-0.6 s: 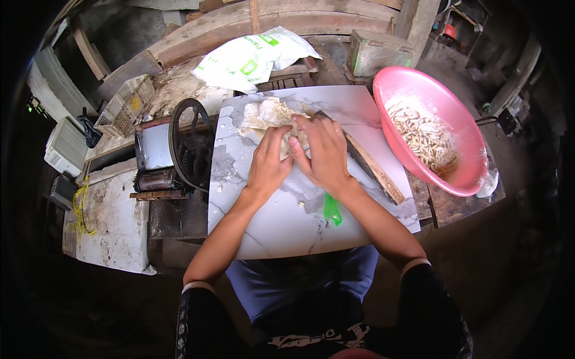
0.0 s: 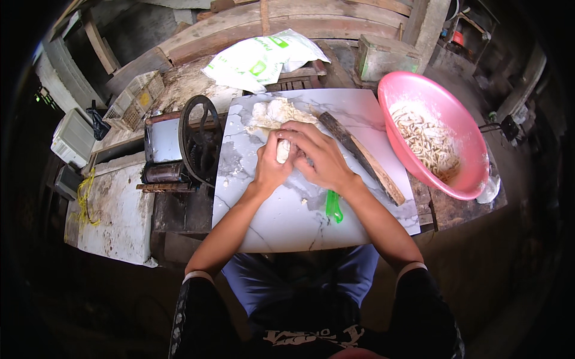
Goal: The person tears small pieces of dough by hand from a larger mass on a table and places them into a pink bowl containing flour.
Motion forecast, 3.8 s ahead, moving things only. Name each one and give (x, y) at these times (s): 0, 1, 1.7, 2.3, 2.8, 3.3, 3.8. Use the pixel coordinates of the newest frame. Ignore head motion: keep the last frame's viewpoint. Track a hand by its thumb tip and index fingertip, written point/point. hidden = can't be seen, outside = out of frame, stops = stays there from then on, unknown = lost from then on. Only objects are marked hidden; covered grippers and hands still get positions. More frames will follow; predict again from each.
small lump of white dough: (284, 151) (286, 155) (292, 151) (310, 150) (313, 148) (298, 140) (307, 146)
left hand: (296, 149)/(289, 132) (309, 162)/(282, 124) (311, 163)/(285, 125) (317, 158)/(308, 142) (312, 167)/(304, 144) (306, 151)/(293, 117) (308, 168)/(305, 132)
right hand: (297, 159)/(285, 138) (293, 164)/(269, 150) (293, 157)/(284, 141) (311, 146)/(311, 134) (300, 147)/(306, 140) (293, 147)/(297, 118) (288, 150)/(302, 131)

